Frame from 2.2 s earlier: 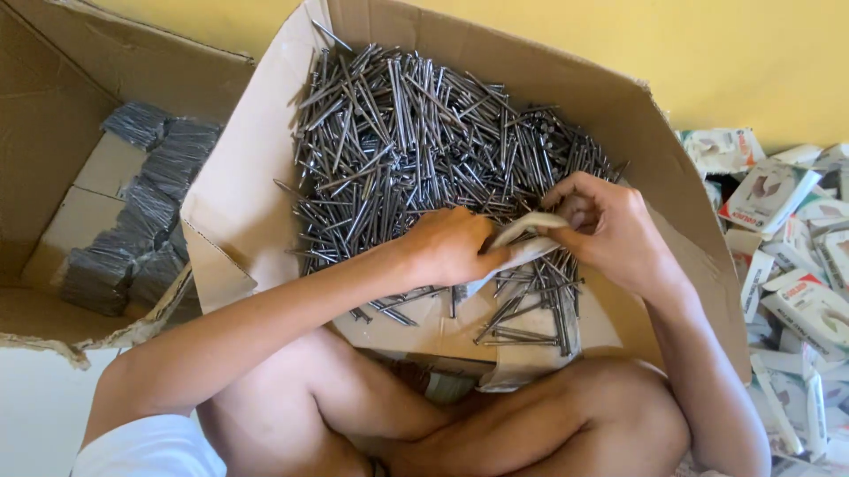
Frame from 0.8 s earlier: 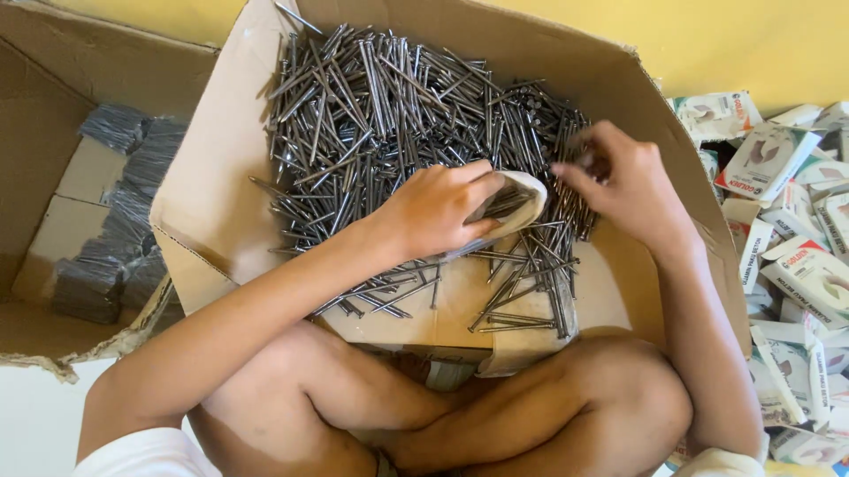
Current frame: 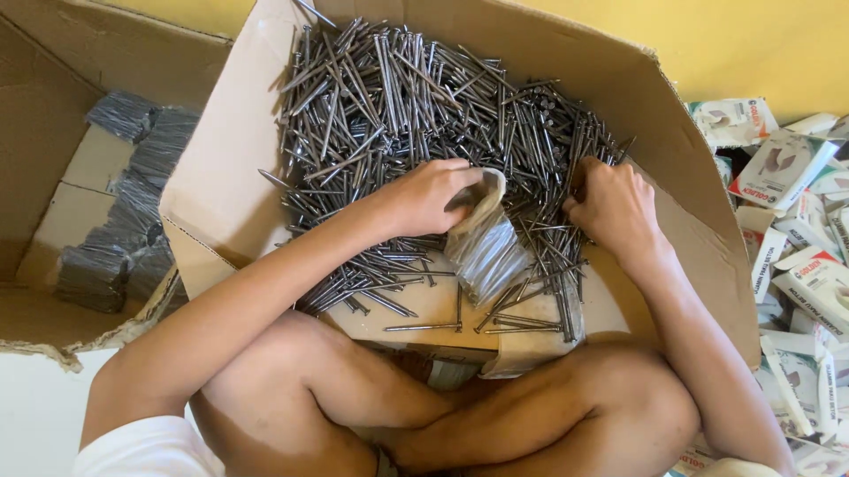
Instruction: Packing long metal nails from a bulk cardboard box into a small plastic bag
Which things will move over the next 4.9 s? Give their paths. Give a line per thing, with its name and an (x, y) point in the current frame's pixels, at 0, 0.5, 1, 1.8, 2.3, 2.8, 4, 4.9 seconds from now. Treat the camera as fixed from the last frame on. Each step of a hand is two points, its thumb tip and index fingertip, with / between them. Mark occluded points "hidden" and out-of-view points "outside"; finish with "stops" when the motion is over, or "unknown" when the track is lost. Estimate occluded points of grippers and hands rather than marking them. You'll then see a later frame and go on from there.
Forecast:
long metal nail: hidden hidden (506, 179) (479, 196) hidden hidden hidden hidden
left hand: (468, 214)/(483, 191) (465, 224)/(482, 191) (459, 225)/(481, 182) (459, 226)/(478, 183) (467, 239)/(480, 191) (462, 227)/(476, 184) (461, 232)/(478, 184) (465, 239)/(493, 188)
right hand: (573, 204)/(585, 187) (595, 157)/(599, 136) (531, 168)/(538, 158) (487, 169)/(491, 166) (473, 189)/(474, 184) (470, 196)/(484, 196) (550, 198)/(555, 179) (575, 140)/(580, 146)

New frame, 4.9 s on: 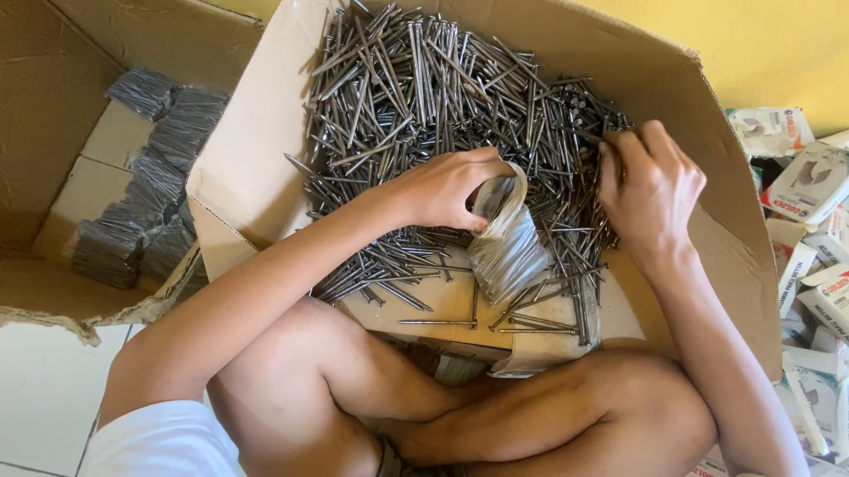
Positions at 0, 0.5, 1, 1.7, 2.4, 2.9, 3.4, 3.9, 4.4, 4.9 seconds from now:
long metal nail: hidden (540, 169) (512, 194) hidden hidden hidden hidden hidden hidden hidden
right hand: (608, 140)/(613, 147) (590, 167)/(579, 158) (529, 184)/(521, 182) (504, 189)/(520, 165) (494, 195)/(524, 199) (569, 187)/(579, 172) (595, 185)/(601, 170) (594, 180)/(599, 177) (597, 160)/(613, 177) (611, 140)/(620, 149)

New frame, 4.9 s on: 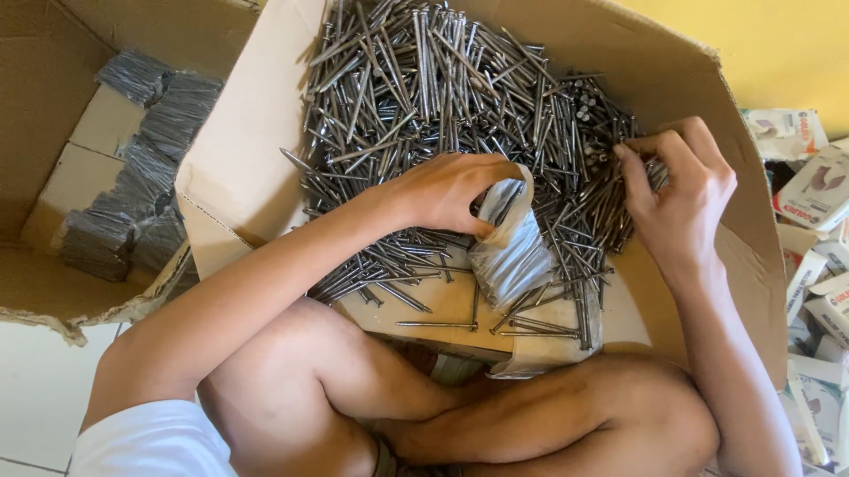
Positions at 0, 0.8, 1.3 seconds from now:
long metal nail: (624, 150) (537, 188) hidden
left hand: (503, 246)/(525, 191) (494, 231)/(521, 175) (491, 231)/(518, 181)
right hand: (623, 141)/(633, 151) (550, 178)/(549, 172) (528, 176)/(537, 164)

